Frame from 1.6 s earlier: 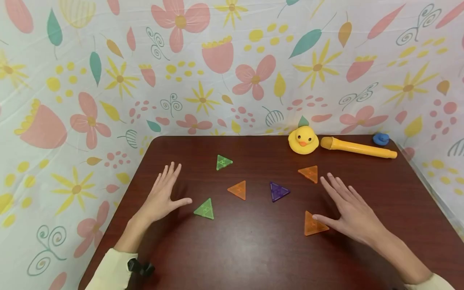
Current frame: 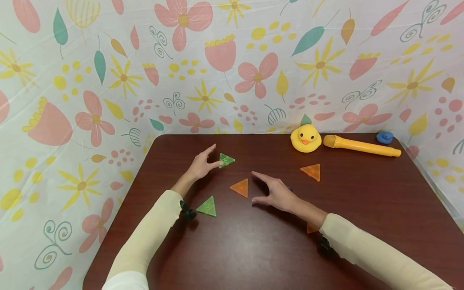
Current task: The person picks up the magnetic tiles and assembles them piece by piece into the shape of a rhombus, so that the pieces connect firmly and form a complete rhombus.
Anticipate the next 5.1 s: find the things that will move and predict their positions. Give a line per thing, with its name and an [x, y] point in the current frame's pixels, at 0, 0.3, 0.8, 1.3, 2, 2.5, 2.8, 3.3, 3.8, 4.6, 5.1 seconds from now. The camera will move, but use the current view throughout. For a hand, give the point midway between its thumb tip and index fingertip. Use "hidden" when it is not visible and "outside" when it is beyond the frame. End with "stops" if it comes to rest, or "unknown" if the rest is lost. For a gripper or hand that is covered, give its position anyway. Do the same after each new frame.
green triangular magnetic tile: [225, 160] [225, 160] [225, 160] [226, 160] [226, 161] [225, 162] [225, 164] [225, 165] [227, 168] [235, 175] [237, 177]
left hand: [227, 153] [230, 156] [231, 158] [231, 158] [231, 159] [230, 159] [229, 160] [229, 162] [231, 166] [241, 172] [243, 176]

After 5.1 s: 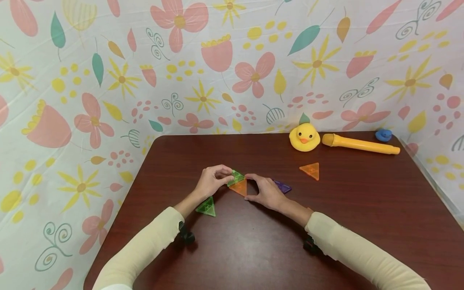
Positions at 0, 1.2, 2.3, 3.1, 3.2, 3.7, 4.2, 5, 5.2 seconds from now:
green triangular magnetic tile: [208, 208] [208, 208] [208, 208] [208, 208] [208, 208] [209, 207] [208, 204] [210, 194] [213, 190]
left hand: [241, 176] [242, 178] [226, 188] [220, 204] [220, 205] [219, 206] [219, 204] [217, 191] [220, 187]

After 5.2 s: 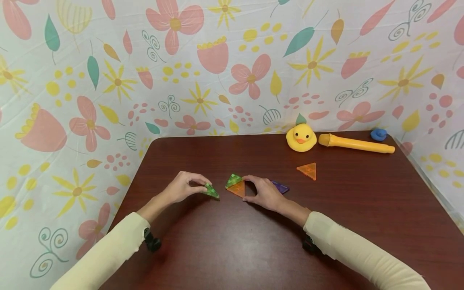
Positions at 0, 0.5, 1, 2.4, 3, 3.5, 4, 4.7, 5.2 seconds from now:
green triangular magnetic tile: [211, 192] [225, 188] [233, 190] stops
left hand: [217, 189] [230, 186] [239, 188] [240, 188] [240, 187] [240, 184] [241, 187] [241, 185] [243, 169]
right hand: [249, 189] [249, 189] [249, 189] [249, 189] [249, 189] [250, 189] [250, 188] [259, 184] [292, 170]

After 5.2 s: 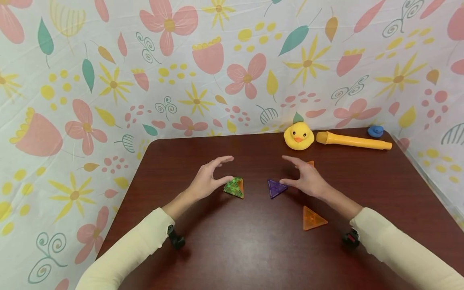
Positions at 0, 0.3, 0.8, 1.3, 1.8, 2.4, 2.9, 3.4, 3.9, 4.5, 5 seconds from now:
orange triangular magnetic tile: [310, 164] [310, 164] [310, 164] [307, 168] [307, 168] [306, 169] [302, 169] [295, 170] [284, 174] [279, 177] [277, 178]
left hand: [241, 169] [253, 164] [279, 180] [284, 192] stops
right hand: [289, 169] [306, 164] [316, 163] [317, 164] [316, 165] [315, 165] [313, 166] [306, 167] [295, 172] [288, 177] [287, 179]

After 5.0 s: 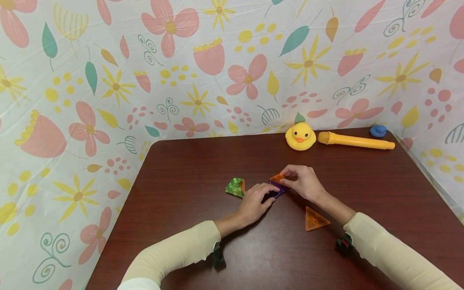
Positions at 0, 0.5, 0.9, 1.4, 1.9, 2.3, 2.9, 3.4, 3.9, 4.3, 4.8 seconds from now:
right hand: [288, 179] [288, 179] [287, 179] [288, 177] [292, 177] [298, 184] [310, 202] [314, 214] [314, 216] [313, 217] [313, 212]

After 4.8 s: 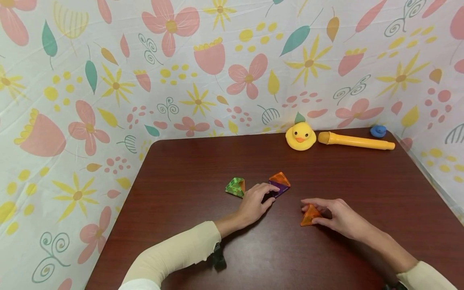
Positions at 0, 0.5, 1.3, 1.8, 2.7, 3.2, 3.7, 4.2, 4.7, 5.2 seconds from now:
orange triangular magnetic tile: [310, 216] [306, 216] [298, 212] [289, 200] [281, 191] stops
right hand: [314, 212] [313, 212] [308, 212] [300, 198] [292, 188] [291, 187] [291, 187] [291, 186] stops

